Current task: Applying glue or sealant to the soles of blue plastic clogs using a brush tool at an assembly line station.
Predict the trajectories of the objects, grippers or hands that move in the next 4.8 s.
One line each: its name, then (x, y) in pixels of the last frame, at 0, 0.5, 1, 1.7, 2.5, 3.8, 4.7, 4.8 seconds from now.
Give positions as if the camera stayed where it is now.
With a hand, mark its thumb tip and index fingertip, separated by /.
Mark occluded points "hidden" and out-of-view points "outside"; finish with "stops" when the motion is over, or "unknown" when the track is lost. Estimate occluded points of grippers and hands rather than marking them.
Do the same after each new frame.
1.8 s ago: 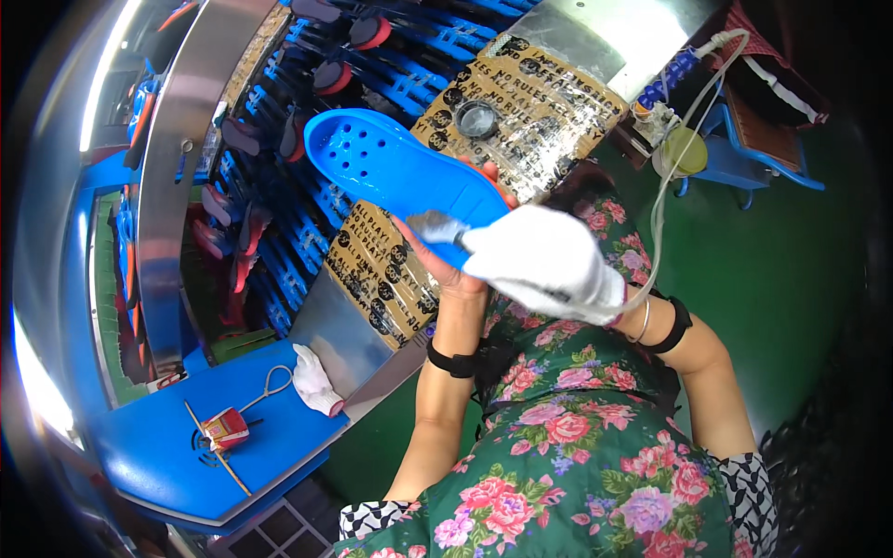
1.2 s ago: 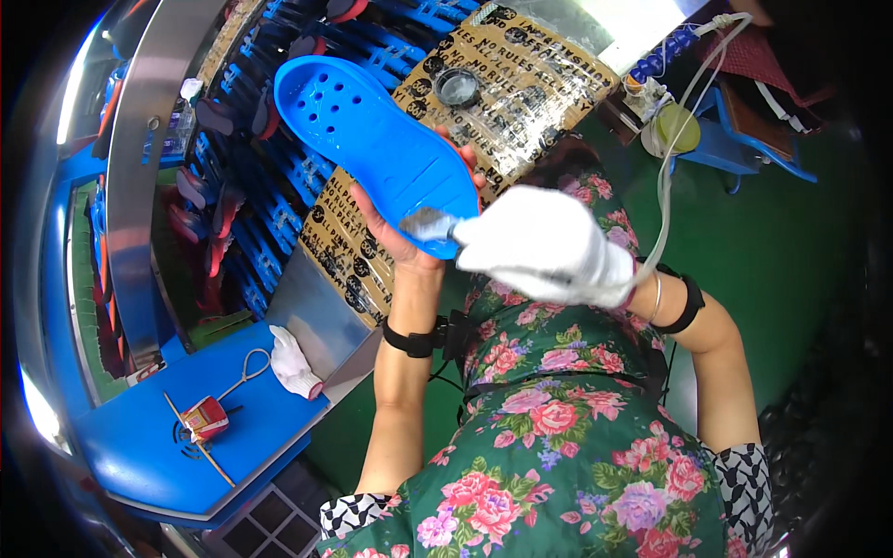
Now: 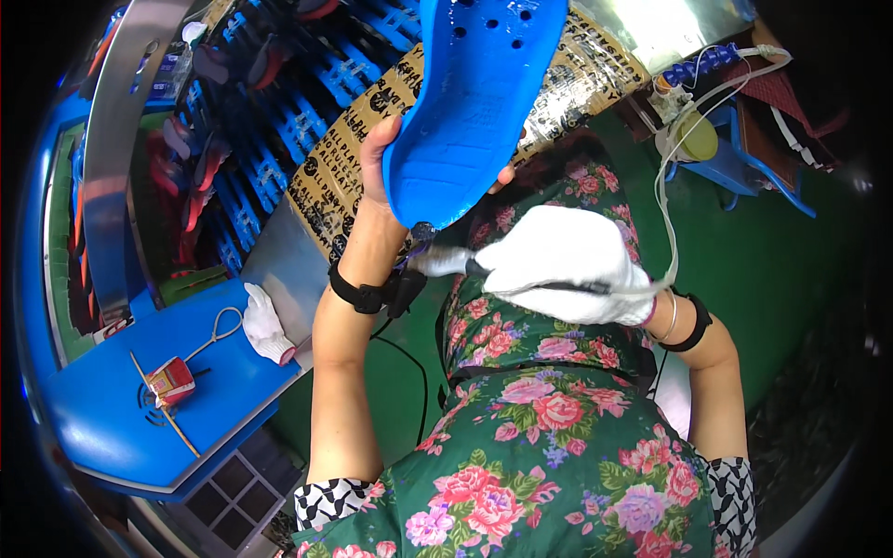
glue brush with feed tube: (477, 265) (542, 114) (689, 89) (570, 94) (599, 71) (550, 82) (504, 64) (500, 66)
blue clog sole: (467, 100) (475, 114) outside hidden hidden hidden hidden hidden
left hand: (380, 110)/(493, 91) (419, 121)/(507, 112) (225, 97)/outside unknown
right hand: (512, 281)/(498, 271) (565, 138)/(557, 115) (703, 114)/(703, 86) (584, 98)/(578, 81) (608, 76)/(604, 63) (559, 81)/(550, 68) (537, 83)/(524, 52) (535, 87)/(522, 55)

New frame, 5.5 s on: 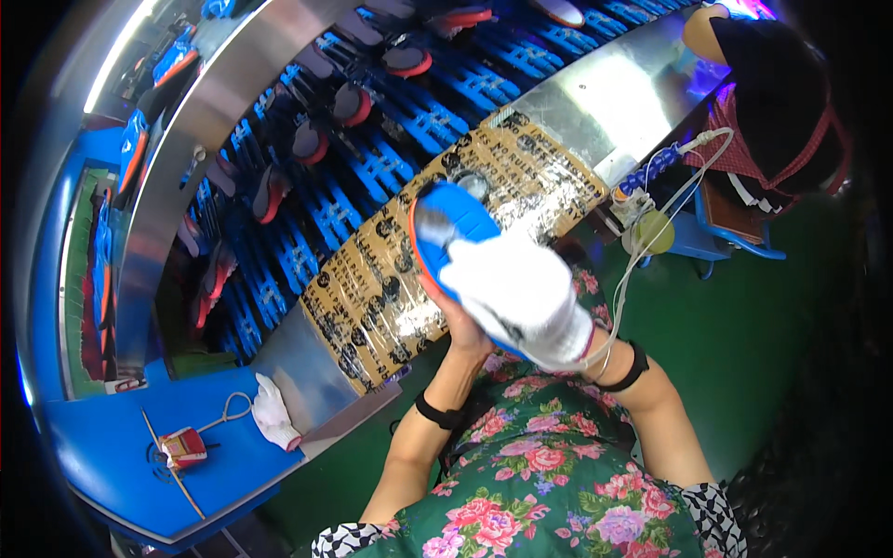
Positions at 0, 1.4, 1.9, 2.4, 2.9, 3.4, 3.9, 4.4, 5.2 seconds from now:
glue brush with feed tube: (460, 251) (450, 318) (467, 309) (466, 353) (474, 342) (471, 350) (492, 288) (461, 282) (458, 263)
blue clog sole: (467, 258) (429, 266) (412, 262) (411, 263) (424, 265) (440, 265) (397, 299) (441, 303) (454, 297)
left hand: (410, 277)/(458, 241) (360, 272)/(459, 258) (344, 275)/(432, 250) (337, 265)/(409, 243) (338, 252)/(432, 233) (379, 220)/(464, 233) (348, 309)/(384, 274) (386, 319)/(466, 277) (431, 318)/(476, 283)
right hand: (470, 294)/(453, 275) (477, 344)/(465, 333) (484, 338)/(480, 328) (486, 368)/(481, 355) (490, 366)/(482, 356) (485, 357)/(478, 351) (512, 284)/(505, 272) (485, 298)/(476, 272) (477, 311)/(460, 288)

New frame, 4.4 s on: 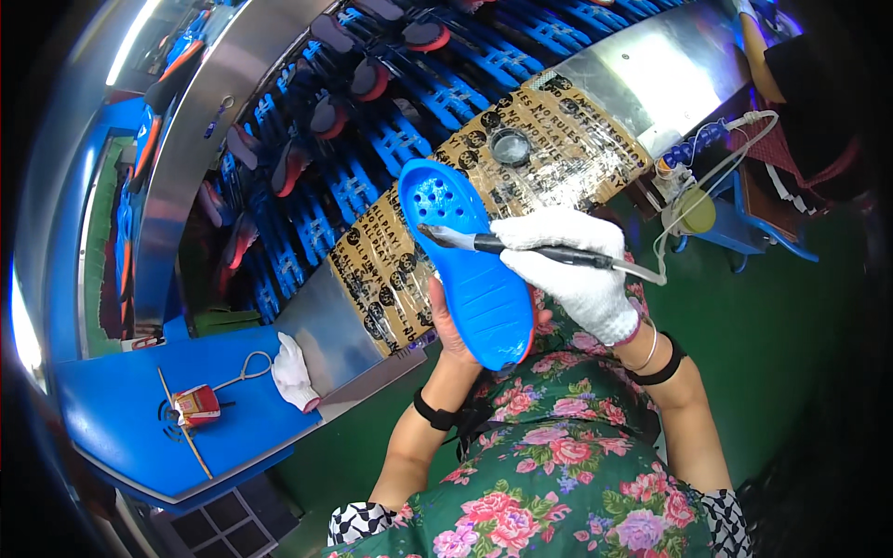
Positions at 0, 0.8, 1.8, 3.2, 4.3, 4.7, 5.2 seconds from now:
glue brush with feed tube: (488, 243) (487, 222) (497, 252) (505, 344) (500, 348) (573, 166) (511, 296)
blue clog sole: (467, 265) (479, 263) (440, 230) (460, 208) (490, 206) (518, 242) (491, 191)
left hand: (410, 281)/(496, 241) (457, 282)/(507, 249) (413, 251)/(488, 205) (411, 235)/(507, 200) (433, 221)/(521, 215) (476, 234)/(545, 239) (431, 200)/(522, 188)
right hand: (514, 261)/(505, 233) (504, 275)/(487, 247) (520, 291)/(510, 271) (528, 360)/(521, 350) (525, 358)/(521, 345) (584, 189)/(579, 172) (533, 331)/(518, 321)

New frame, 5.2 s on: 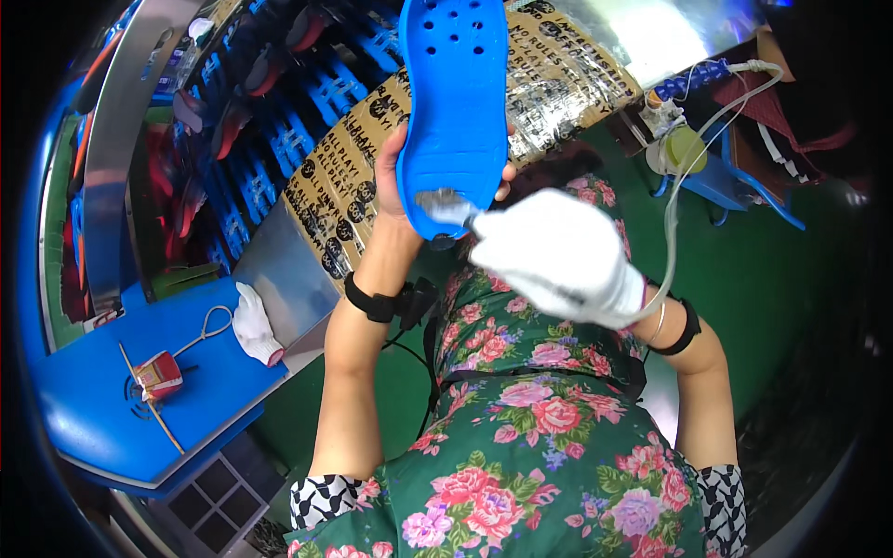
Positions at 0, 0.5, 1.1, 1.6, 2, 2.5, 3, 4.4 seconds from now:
glue brush with feed tube: (477, 222) (474, 282) (616, 148) (552, 136) (551, 113) (570, 88) (583, 77) (505, 78)
right hand: (504, 263)/(486, 251) (504, 300)/(496, 286) (639, 158)/(634, 139) (569, 138)/(564, 125) (567, 117)/(560, 102) (588, 94)/(582, 82) (598, 82)/(590, 71) (531, 109)/(528, 75)

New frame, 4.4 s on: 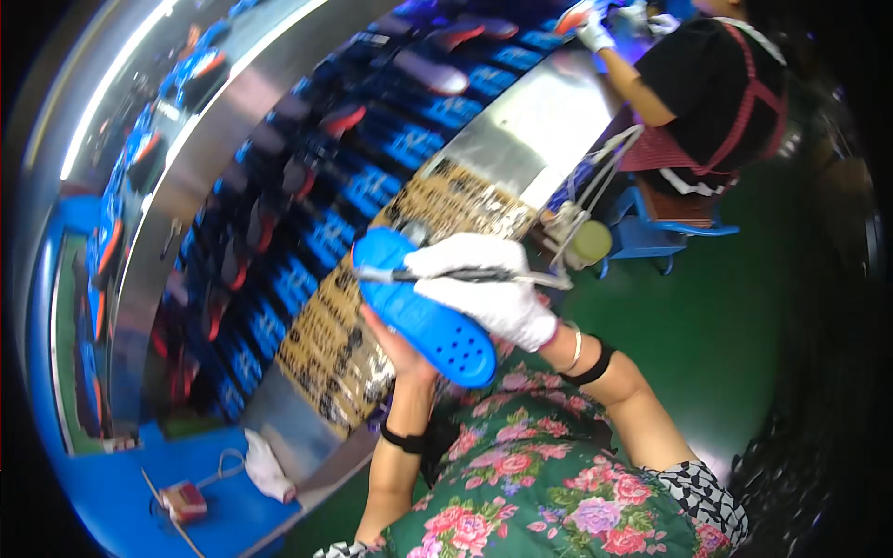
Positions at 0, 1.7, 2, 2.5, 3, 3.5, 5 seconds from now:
glue brush with feed tube: (407, 275) (405, 345) (410, 353) (421, 332) (424, 362) (431, 368) (435, 318)
blue clog sole: (423, 310) (387, 309) (386, 309) (367, 309) (364, 302) (369, 300) (390, 349)
left hand: (357, 307)/(400, 270) (340, 331)/(393, 287) (332, 327)/(420, 304) (314, 325)/(396, 293) (305, 317)/(378, 286) (303, 303)/(376, 270) (340, 361)/(393, 335)
right hand: (429, 291)/(421, 268) (435, 352)/(419, 342) (440, 367)/(424, 360) (447, 360)/(434, 349) (443, 383)/(434, 372) (452, 382)/(442, 375) (453, 313)/(443, 303)

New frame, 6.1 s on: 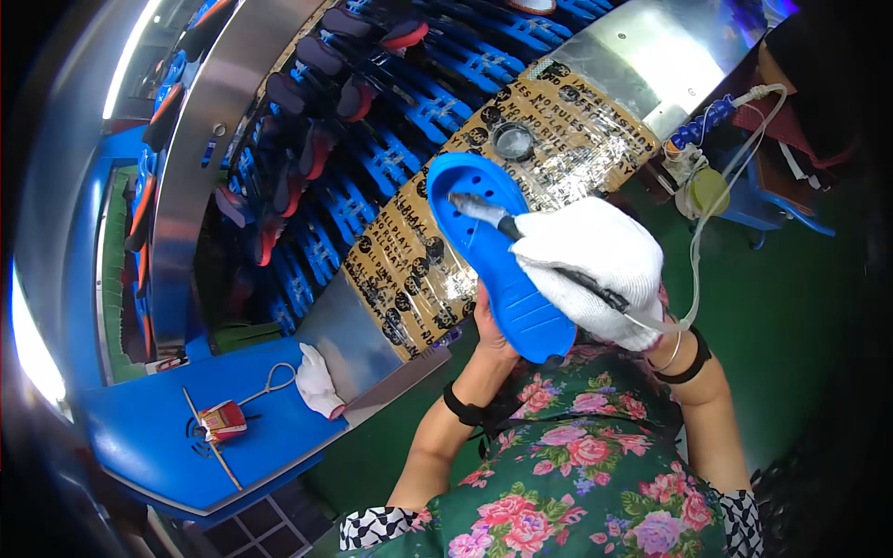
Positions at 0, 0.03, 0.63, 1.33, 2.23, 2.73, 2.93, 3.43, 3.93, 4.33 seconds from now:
glue brush with feed tube: (509, 226) (510, 223) (507, 262) (521, 287) (522, 343) (524, 344) (520, 343) (550, 248) (535, 334) (611, 225)
blue clog sole: (498, 259) (498, 258) (464, 229) (455, 218) (471, 205) (496, 214) (504, 209) (512, 212) (491, 214) (458, 201)
left hand: (472, 275)/(520, 243) (469, 276)/(519, 241) (435, 256)/(489, 199) (420, 245)/(488, 186) (411, 228)/(506, 188) (426, 226)/(526, 204) (435, 220)/(528, 205) (457, 220)/(527, 210) (448, 228)/(512, 210) (425, 255)/(480, 209)
right hand: (541, 284)/(520, 258) (545, 275)/(526, 248) (535, 290)/(531, 272) (545, 310)/(541, 295) (545, 359)/(541, 348) (556, 368)/(547, 360) (547, 372)/(536, 368) (576, 265)/(571, 254) (563, 347)/(555, 338) (636, 237)/(628, 216)

